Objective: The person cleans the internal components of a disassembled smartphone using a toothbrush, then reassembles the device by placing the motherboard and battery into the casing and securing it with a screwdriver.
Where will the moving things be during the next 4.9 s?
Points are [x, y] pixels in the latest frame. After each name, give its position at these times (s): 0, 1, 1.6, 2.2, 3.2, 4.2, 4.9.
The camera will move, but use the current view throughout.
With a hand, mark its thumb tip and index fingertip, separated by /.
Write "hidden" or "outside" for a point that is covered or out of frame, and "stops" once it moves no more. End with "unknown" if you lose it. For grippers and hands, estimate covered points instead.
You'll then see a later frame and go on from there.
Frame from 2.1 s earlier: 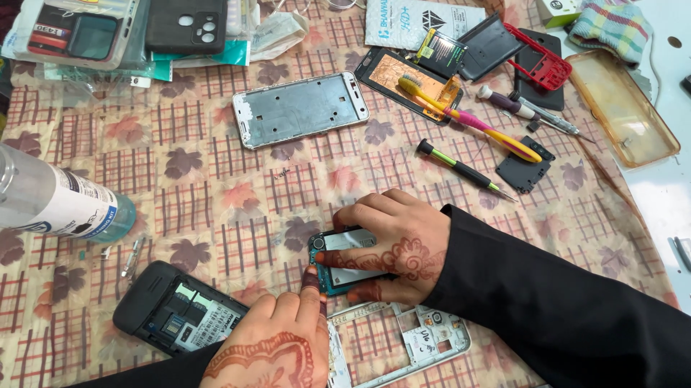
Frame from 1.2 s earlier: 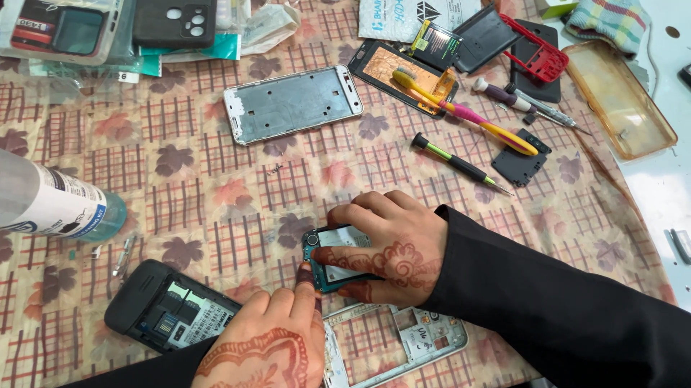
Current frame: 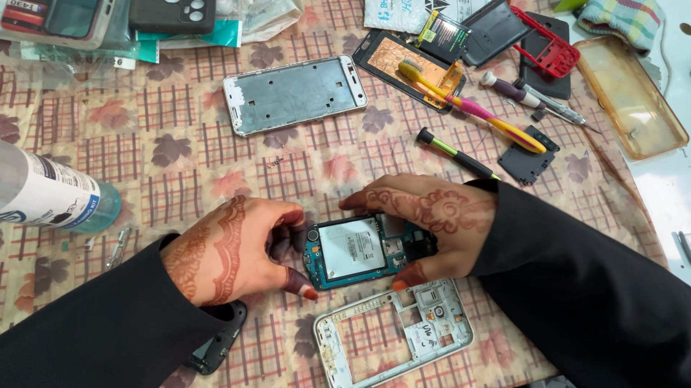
left hand: [317, 298]/[297, 245] [319, 279]/[296, 239] [318, 269]/[299, 223] [320, 269]/[302, 229] [310, 265]/[301, 204] [328, 296]/[303, 218] [325, 266]/[323, 208]
right hand: [400, 292]/[348, 202] [405, 280]/[361, 209] [403, 279]/[362, 212] [376, 312]/[325, 251] [355, 311]/[321, 257] [423, 303]/[363, 201] [433, 309]/[362, 185]

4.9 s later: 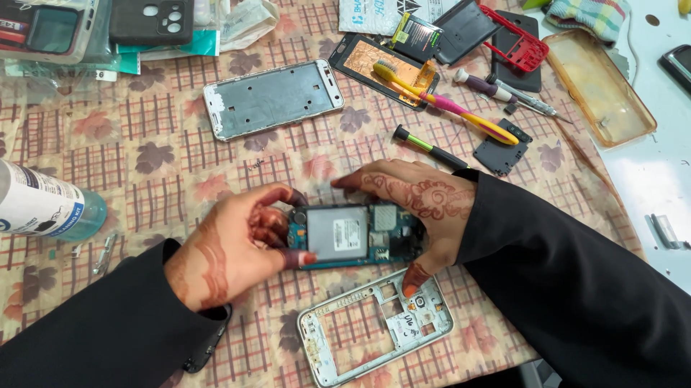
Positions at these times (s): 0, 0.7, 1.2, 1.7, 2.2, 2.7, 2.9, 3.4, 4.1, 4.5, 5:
phone chassis with blue motherboard: [354, 234] [310, 141] [294, 131] [299, 136] [336, 182] [348, 201] [345, 191] [337, 187] stops
white phone rear housing: [376, 324] [376, 324] [376, 324] [350, 224] [355, 234] [355, 234] [355, 234] [355, 234] [355, 234] [348, 214] [349, 215]
left hand: [308, 261]/[306, 205] [259, 181]/[245, 147] [244, 173]/[238, 138] [240, 174]/[240, 137] [282, 211]/[277, 168] [297, 225]/[295, 188] [295, 221]/[286, 178] [282, 202]/[284, 177] [273, 206]/[288, 174] [271, 204]/[288, 181] [256, 242]/[291, 178]
right hand: [413, 299]/[341, 181] [382, 266]/[370, 193] [409, 327]/[363, 284] [370, 194]/[372, 177] [381, 177]/[387, 111] [367, 199]/[369, 148] [377, 189]/[381, 125] [393, 186]/[381, 169] [392, 193]/[378, 174] [402, 201]/[372, 184] [403, 203]/[367, 183]

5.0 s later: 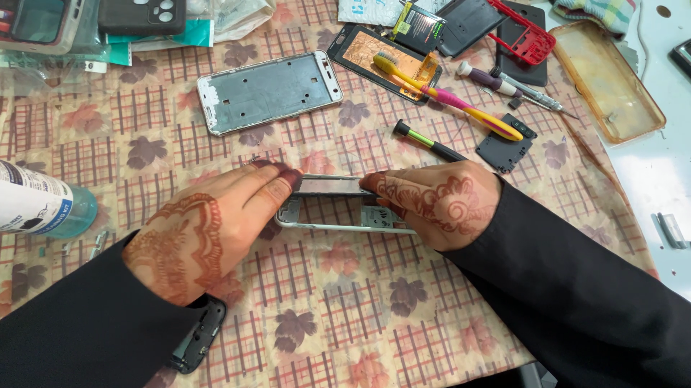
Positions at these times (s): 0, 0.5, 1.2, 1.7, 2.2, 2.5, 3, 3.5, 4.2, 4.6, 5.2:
phone chassis with blue motherboard: [335, 185] [340, 187] [347, 199] [335, 178] [332, 178] [332, 181] [332, 165] [337, 188] [340, 184] [349, 172] [346, 200]
white phone rear housing: [347, 213] [349, 213] [350, 217] [346, 177] [340, 177] [340, 180] [335, 176] [343, 203] [342, 191] [349, 172] [346, 195]
left hand: [253, 240]/[288, 174] [291, 223]/[314, 185] [287, 228]/[311, 194] [271, 184]/[274, 160] [284, 199]/[283, 169] [287, 201]/[279, 174] [267, 191]/[272, 161] [284, 228]/[300, 206] [289, 259]/[302, 226] [275, 216]/[282, 138] [302, 214]/[294, 207]
right hand: [404, 200]/[367, 179] [403, 196]/[367, 182] [389, 247]/[363, 178] [397, 188]/[389, 155] [387, 175]/[390, 149] [389, 178]/[391, 154] [386, 180]/[376, 157] [398, 179]/[380, 169] [398, 190]/[406, 92] [393, 169]/[404, 130] [392, 186]/[400, 167]

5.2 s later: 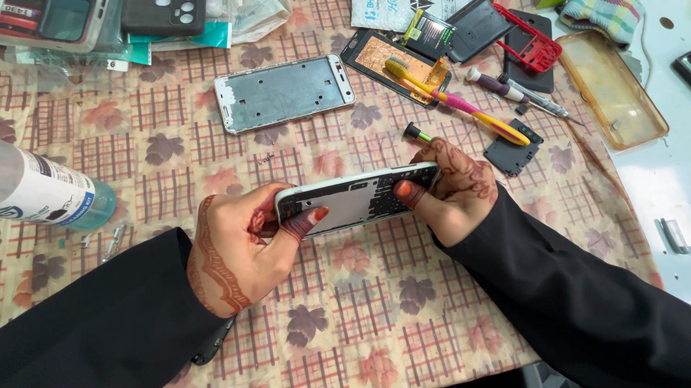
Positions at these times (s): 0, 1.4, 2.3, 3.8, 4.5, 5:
phone chassis with blue motherboard: [356, 202] [346, 192] [346, 237] [349, 251] stops
white phone rear housing: [357, 197] [348, 186] [357, 236] [358, 250] stops
black and green screwdriver: [421, 136] [421, 136] [439, 146] [436, 115] [386, 161] [366, 168]
left hand: [315, 215]/[307, 207] [301, 205]/[289, 187] [301, 301]/[312, 214] [332, 268]/[318, 172] [336, 251]/[296, 151] [322, 232]/[291, 154]
right hand: [401, 189]/[409, 170] [391, 184]/[400, 163] [433, 161]/[444, 131] [435, 132]/[507, 64] [397, 176]/[408, 165] [390, 185]/[370, 163]

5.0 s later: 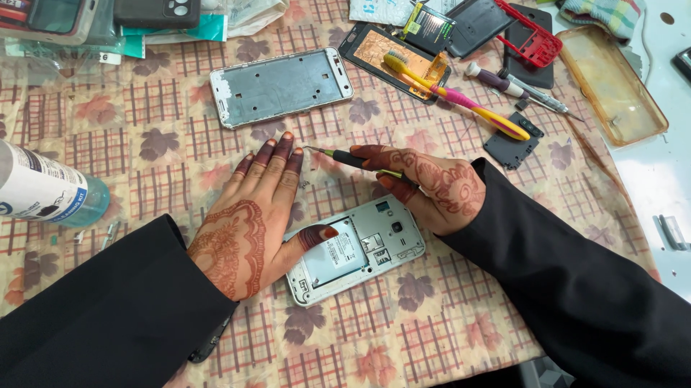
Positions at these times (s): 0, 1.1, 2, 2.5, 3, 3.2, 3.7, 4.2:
black and green screwdriver: [365, 164] [414, 148] [406, 154] [412, 179] [413, 194] [409, 194] [405, 190] [392, 192]
left hand: [320, 229]/[288, 151] [327, 293]/[340, 248] [337, 300]/[336, 254] [337, 302]/[335, 253] [344, 300]/[337, 244] stops
right hand: [389, 181]/[369, 159] [440, 116]/[444, 93] [425, 130]/[431, 104] [427, 171]/[434, 149] [415, 201]/[432, 190] [419, 189]/[459, 168] [412, 197]/[453, 170] [387, 213]/[429, 172]

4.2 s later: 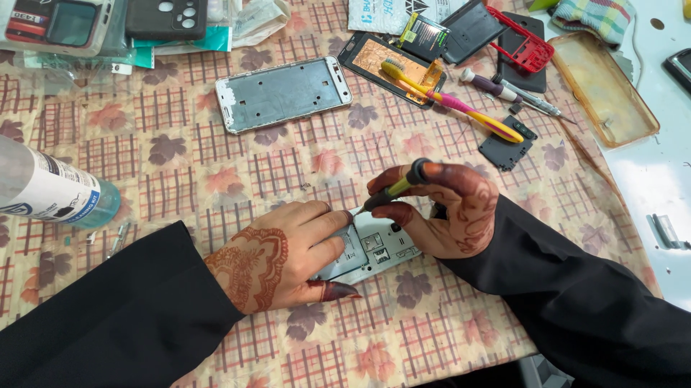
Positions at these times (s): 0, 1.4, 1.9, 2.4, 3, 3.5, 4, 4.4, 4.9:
black and green screwdriver: [391, 192] [384, 207] [388, 203] [384, 212] [381, 204] [380, 189] [375, 196] [378, 204] [381, 213]
black Nokia phone without back cover: hidden hidden hidden [140, 271] [140, 271] [174, 307] [201, 292] stops
left hand: [345, 297]/[335, 246] [343, 296]/[336, 244] [339, 300]/[327, 251] [327, 301]/[324, 256] [223, 337]/[278, 246] [204, 288]/[277, 239] [236, 275]/[288, 225] [235, 277]/[299, 235] [239, 278]/[299, 235]
right hand: [386, 213]/[425, 171] [387, 223]/[410, 194] [389, 212]/[420, 183] [373, 228]/[409, 197] [383, 217]/[406, 190] [382, 215]/[413, 161] [380, 211]/[410, 169] [379, 213]/[412, 177] [377, 215]/[412, 193]

